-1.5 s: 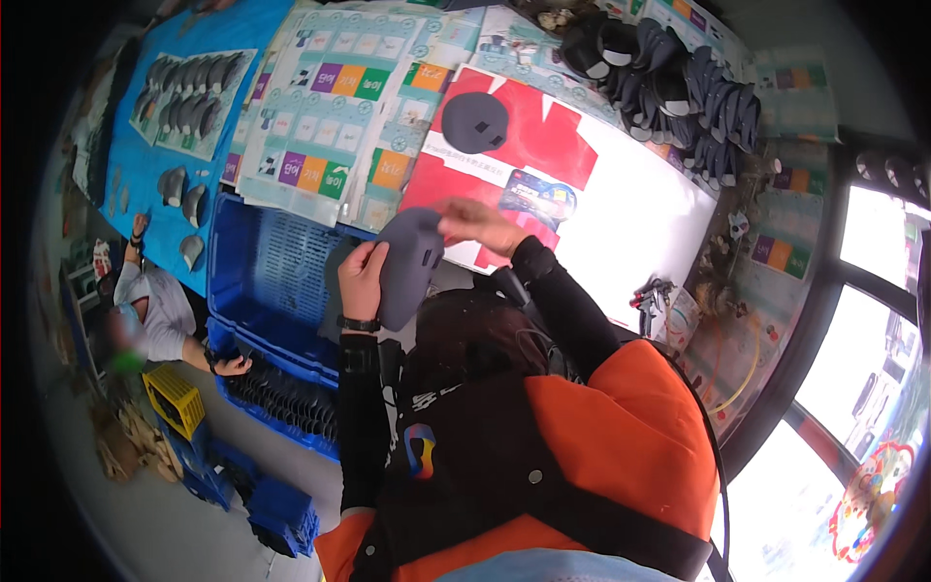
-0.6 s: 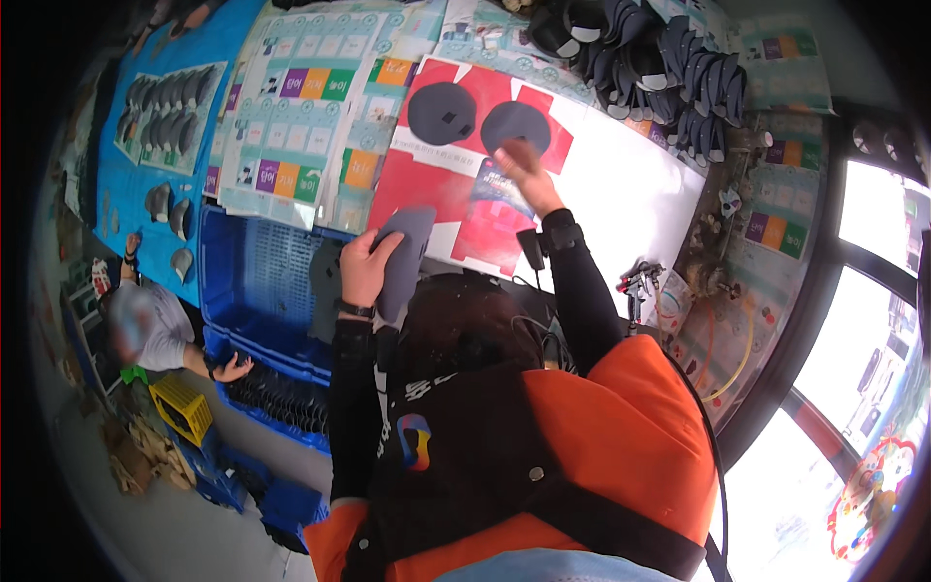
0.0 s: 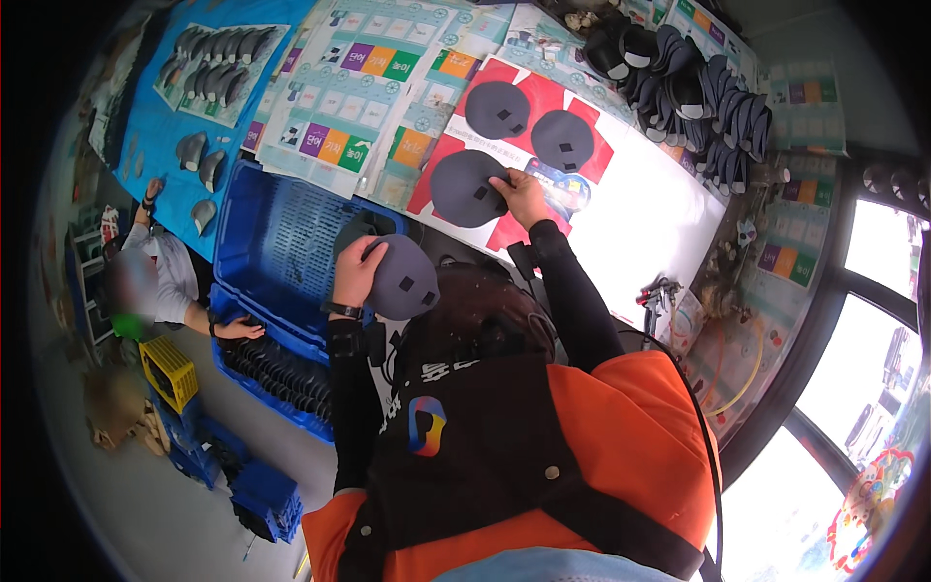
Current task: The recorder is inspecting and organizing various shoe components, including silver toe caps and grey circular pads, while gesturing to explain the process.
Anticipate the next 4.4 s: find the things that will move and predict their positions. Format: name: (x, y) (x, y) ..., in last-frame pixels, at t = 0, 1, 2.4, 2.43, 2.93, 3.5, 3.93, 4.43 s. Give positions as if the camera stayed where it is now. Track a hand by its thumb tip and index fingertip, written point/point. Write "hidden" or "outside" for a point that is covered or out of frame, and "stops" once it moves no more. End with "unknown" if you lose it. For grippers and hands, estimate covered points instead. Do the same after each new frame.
grey circular pad: (399, 278) (528, 222) stops
left hand: (386, 245)/(384, 241) (472, 221)/(472, 206) (402, 276)/(400, 270) (413, 270)/(412, 265) (417, 159)/(455, 151) (229, 130)/(232, 126) (288, 159)/(293, 150) (239, 104)/(249, 110)
right hand: (491, 181)/(498, 180) (555, 231)/(557, 228) (704, 224)/(706, 222) (695, 221)/(696, 218) (481, 196)/(479, 169) (543, 183)/(546, 179) (465, 175)/(468, 160) outside

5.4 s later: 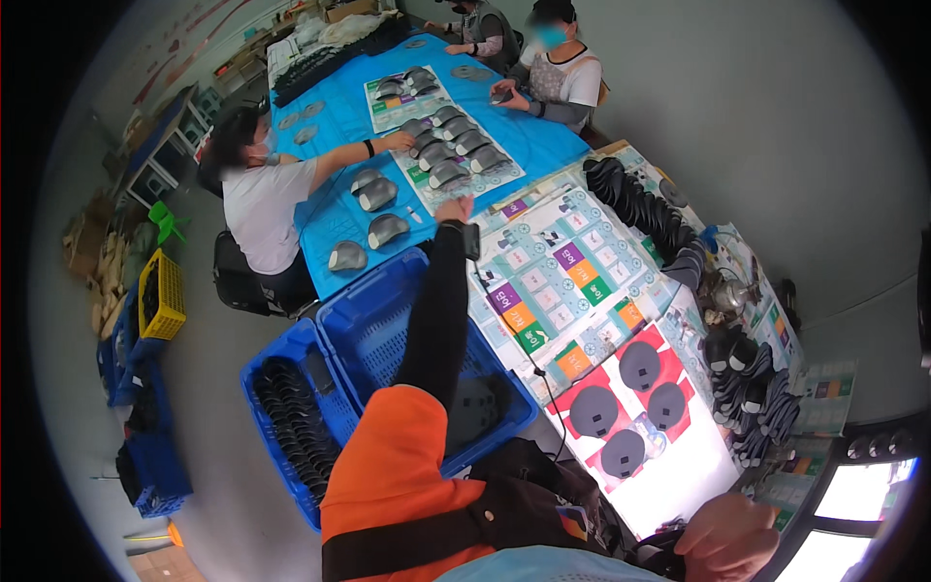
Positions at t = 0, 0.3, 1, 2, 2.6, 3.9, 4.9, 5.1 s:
dark curved toe piece: (319, 372) (319, 372) (319, 372) (319, 372) (319, 372) (307, 382) (328, 425) (321, 427)
left hand: (467, 197)/(459, 204) (456, 223)/(459, 226) (491, 306)/(497, 318) (504, 321)/(506, 330) (547, 356)/(547, 363) (308, 393)/(320, 396) (320, 433)/(319, 429) (307, 435)/(314, 438)
right hand: outside/(709, 570) (689, 495)/(702, 469) (650, 419)/(655, 413) (652, 427)/(653, 421) (617, 422)/(629, 408) (585, 437)/(586, 426) (464, 319)/(473, 314) (516, 325)/(524, 320)

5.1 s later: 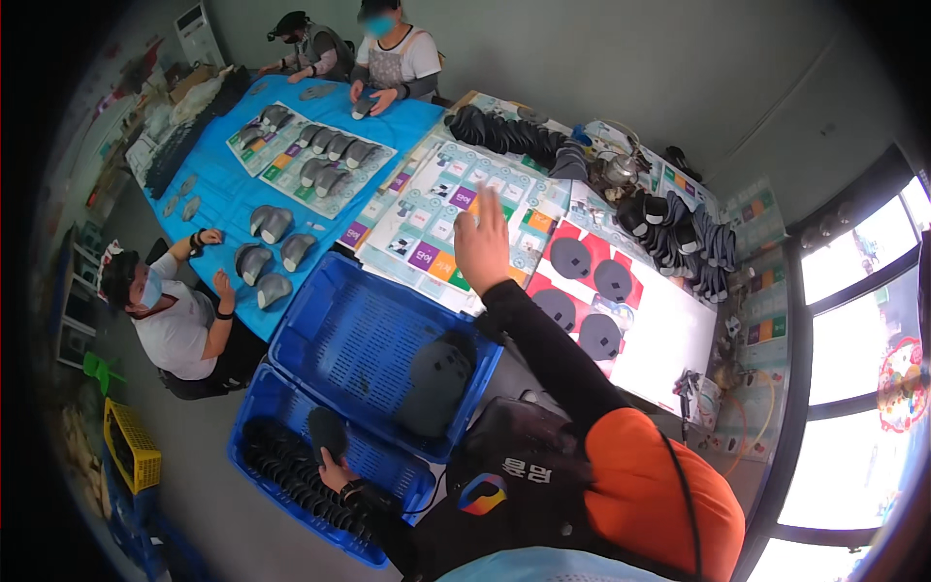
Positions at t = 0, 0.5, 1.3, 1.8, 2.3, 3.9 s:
dark curved toe piece: (327, 434) (327, 454) (310, 424) stops
left hand: (319, 451)/(326, 454) (324, 462)/(337, 463) (317, 421)/(328, 418) (336, 435)/(332, 436) (538, 222)/(516, 194) (487, 357)/(489, 362)
right hand: (456, 234)/(460, 227) (507, 322)/(512, 317) (525, 337)/(531, 331) (520, 336)/(520, 329) (573, 337)/(573, 333) (558, 320)/(560, 320)

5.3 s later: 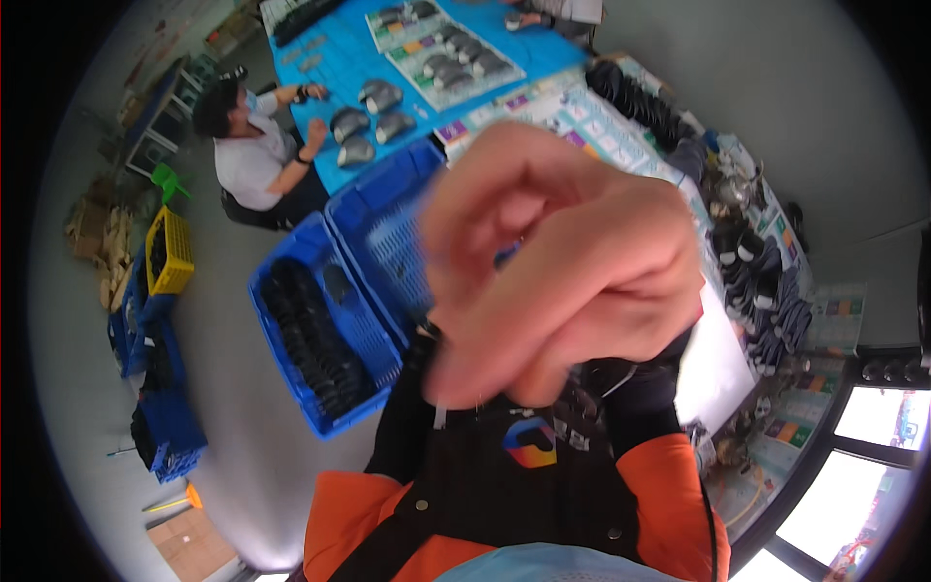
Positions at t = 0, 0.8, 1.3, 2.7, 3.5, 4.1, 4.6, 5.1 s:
left hand: (497, 305)/(505, 293) (508, 286)/(516, 292) (514, 271)/(521, 281) (465, 280)/(478, 289) (498, 55)/(482, 26) (529, 188)/(524, 189) (517, 204)/(504, 210) (523, 242)/(517, 249)
right hand: (498, 279)/(468, 280) (525, 296)/(520, 282) (551, 247)/(544, 252) (547, 216)/(538, 213) (548, 264)/(544, 259) (560, 278)/(550, 272) (558, 284)/(549, 279) (568, 285)/(556, 278)

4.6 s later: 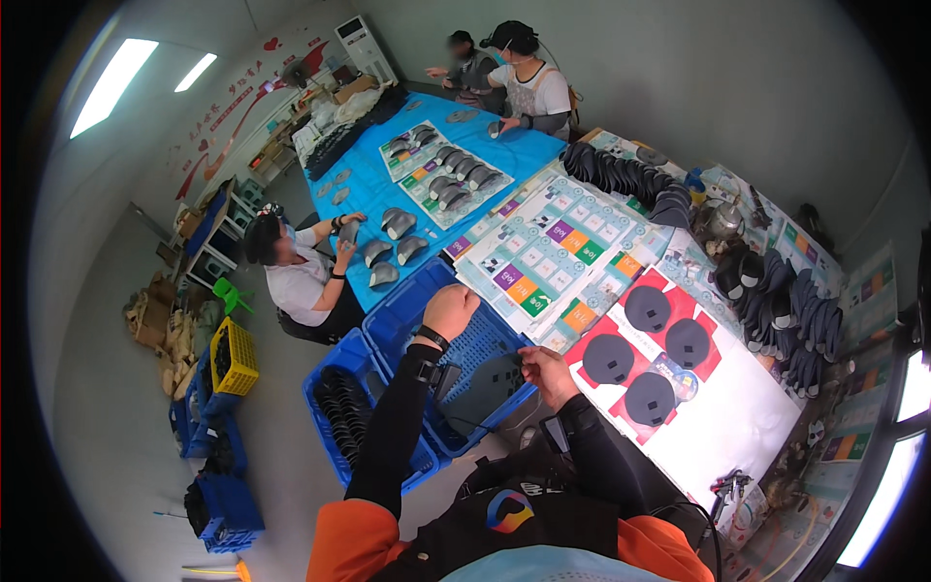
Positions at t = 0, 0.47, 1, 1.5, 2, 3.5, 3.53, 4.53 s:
left hand: (473, 294)/(467, 301) (494, 325)/(493, 332) (508, 375)/(507, 389) (514, 370)/(511, 383) (517, 352)/(515, 368) (527, 363)/(525, 377) stops
right hand: (529, 355)/(521, 353) (538, 355)/(527, 351) (528, 350)/(521, 365) (513, 356)/(520, 384) (523, 346)/(519, 366) (535, 355)/(533, 377) stops

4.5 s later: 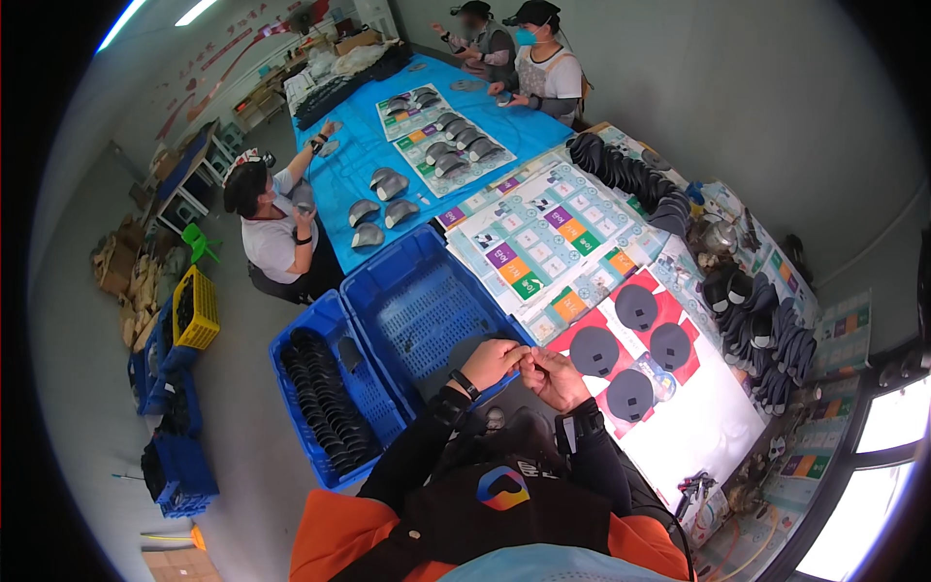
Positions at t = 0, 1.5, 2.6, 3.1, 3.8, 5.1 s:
left hand: (526, 348)/(521, 361) (500, 321)/(499, 323) (529, 380)/(534, 382) (508, 298)/(513, 291) (487, 365)/(499, 368) (497, 364)/(509, 368)
right hand: (537, 348)/(530, 361) (561, 372)/(562, 365) (630, 408)/(621, 409) (620, 403)/(608, 398) (589, 392)/(587, 390) (581, 387)/(579, 383)

